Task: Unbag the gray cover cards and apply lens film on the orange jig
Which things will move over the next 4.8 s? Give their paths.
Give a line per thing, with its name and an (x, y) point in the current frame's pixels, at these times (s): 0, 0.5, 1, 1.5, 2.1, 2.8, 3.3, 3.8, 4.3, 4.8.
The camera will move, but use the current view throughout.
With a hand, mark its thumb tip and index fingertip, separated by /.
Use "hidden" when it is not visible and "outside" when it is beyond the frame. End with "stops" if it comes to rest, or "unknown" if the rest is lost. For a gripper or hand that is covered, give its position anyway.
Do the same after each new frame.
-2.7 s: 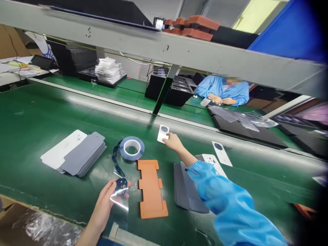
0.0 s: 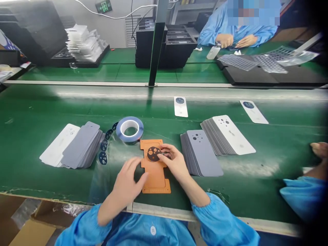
gray and white phone back cover: (204, 152) (204, 152) (204, 152) (204, 152) (204, 152) (204, 152) (205, 145) (155, 163) (152, 163) (150, 158)
left hand: (146, 178)/(145, 170) (148, 164)/(145, 149) (149, 165)/(148, 152) (149, 164)/(149, 151) (151, 165)/(150, 151) (143, 170)/(141, 155) (144, 172)/(140, 154) (148, 175)/(142, 155) (149, 175)/(154, 156) (138, 162)/(137, 150)
right hand: (158, 155)/(161, 147) (157, 149)/(160, 138) (158, 149)/(160, 138) (160, 147)/(161, 139) (161, 148)/(160, 139) (188, 140)/(186, 126) (200, 129)/(199, 126) (157, 146)/(151, 143) (156, 161)/(148, 150) (157, 174)/(152, 158)

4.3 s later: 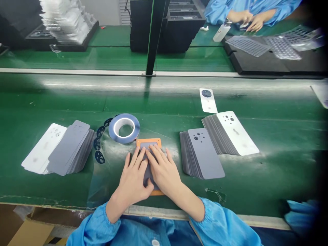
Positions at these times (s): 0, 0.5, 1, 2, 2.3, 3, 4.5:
gray and white phone back cover: (149, 167) (146, 169) (151, 158) (203, 105) stops
round black lens film: hidden hidden (147, 140) (202, 98) stops
round black lens film: (99, 157) (99, 157) (99, 157) (120, 162) (125, 166) (149, 149) (150, 150)
clear backing sheet of lens films: (99, 164) (99, 164) (99, 164) (113, 173) (106, 167) (108, 164) (108, 164)
left hand: (145, 178)/(151, 157) (134, 168)/(133, 153) (128, 165)/(121, 150) (112, 163)/(122, 161) (100, 161)/(110, 161) (140, 151)/(139, 151) (141, 153)/(141, 151)
right hand: (153, 163)/(145, 150) (154, 181)/(149, 164) (161, 154)/(159, 140) (124, 162)/(118, 154) (135, 165)/(135, 166) (154, 149)/(153, 143) unknown

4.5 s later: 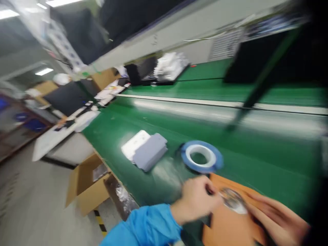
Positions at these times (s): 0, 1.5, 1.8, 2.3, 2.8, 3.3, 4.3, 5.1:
gray and white phone back cover: outside outside outside (274, 233) (245, 226) (241, 222) (223, 211) (307, 161)
round black lens film: (233, 200) (229, 198) (229, 198) (229, 198) hidden hidden (222, 193) (305, 148)
left hand: (217, 195)/(218, 193) (216, 194)/(212, 194) (212, 195)/(211, 195) (212, 222)/(211, 197) (219, 230)/(215, 198) (212, 230)/(229, 218) (209, 208)/(199, 186) (178, 187)/(168, 169)

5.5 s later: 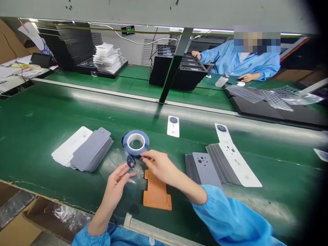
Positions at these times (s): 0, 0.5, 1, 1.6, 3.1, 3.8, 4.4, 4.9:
gray and white phone back cover: (207, 171) (207, 171) (207, 171) (207, 171) (207, 171) (207, 171) (207, 171) (215, 176)
round black lens film: (131, 161) (134, 167) (157, 166) (158, 163) stops
clear backing sheet of lens films: (130, 172) (132, 178) (121, 161) stops
left hand: (130, 171)/(129, 162) (132, 174)/(132, 166) (128, 170)/(127, 162) (149, 163)/(148, 162) (149, 164)/(148, 163) (149, 164)/(148, 163) (147, 167)/(148, 164) (165, 182)/(164, 167)
right hand: (145, 158)/(139, 156) (139, 163)/(138, 164) (161, 167)/(161, 165) (162, 164)/(162, 161) (164, 163)/(167, 162) (166, 160)/(167, 162) (204, 163)/(203, 152) (211, 159)/(211, 152)

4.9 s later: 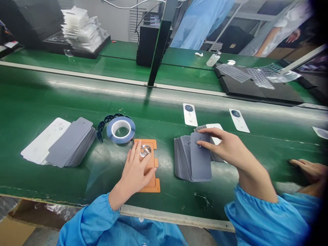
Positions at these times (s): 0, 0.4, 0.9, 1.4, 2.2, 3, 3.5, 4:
gray and white phone back cover: (200, 156) (201, 159) (186, 166) (157, 165) (145, 165) (136, 167) (164, 115) (176, 100)
round black lens film: (146, 151) (146, 151) (146, 151) (146, 151) hidden (137, 151) (163, 104) (181, 97)
round black lens film: (99, 137) (99, 137) (99, 137) (99, 137) (99, 137) (99, 137) (99, 137) (111, 147)
clear backing sheet of lens films: (101, 156) (101, 156) (101, 156) (101, 156) (101, 156) (101, 156) (101, 156) (111, 164)
left hand: (153, 167)/(152, 154) (155, 167)/(155, 154) (161, 176)/(156, 161) (133, 148)/(141, 147) (139, 181)/(144, 165) (132, 162)/(125, 150) (110, 161)/(94, 149) (112, 158)/(113, 153)
right hand: (197, 141)/(198, 134) (205, 141)/(201, 136) (186, 144)/(180, 141) (157, 145)/(152, 142) (147, 159)/(141, 150) (148, 172)/(147, 157) (170, 118)/(169, 111) (148, 133)/(144, 130)

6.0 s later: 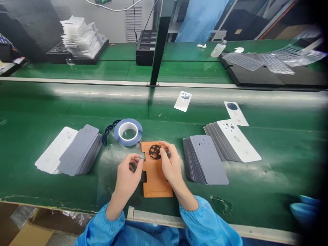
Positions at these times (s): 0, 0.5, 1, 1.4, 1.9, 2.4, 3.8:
gray and white phone back cover: (209, 159) (209, 159) (209, 159) (209, 159) (209, 159) (209, 159) (218, 158)
left hand: (141, 162)/(140, 159) (145, 157)/(147, 162) (144, 155)/(142, 154) (146, 155)/(143, 156) (145, 156)/(143, 156) (146, 156)/(143, 157) (141, 167)/(140, 165)
right hand: (163, 149)/(159, 143) (160, 156)/(156, 151) (158, 150)/(157, 148) (159, 150)/(157, 148) (160, 152)/(159, 149) (160, 151)/(162, 150) (218, 138)/(217, 132)

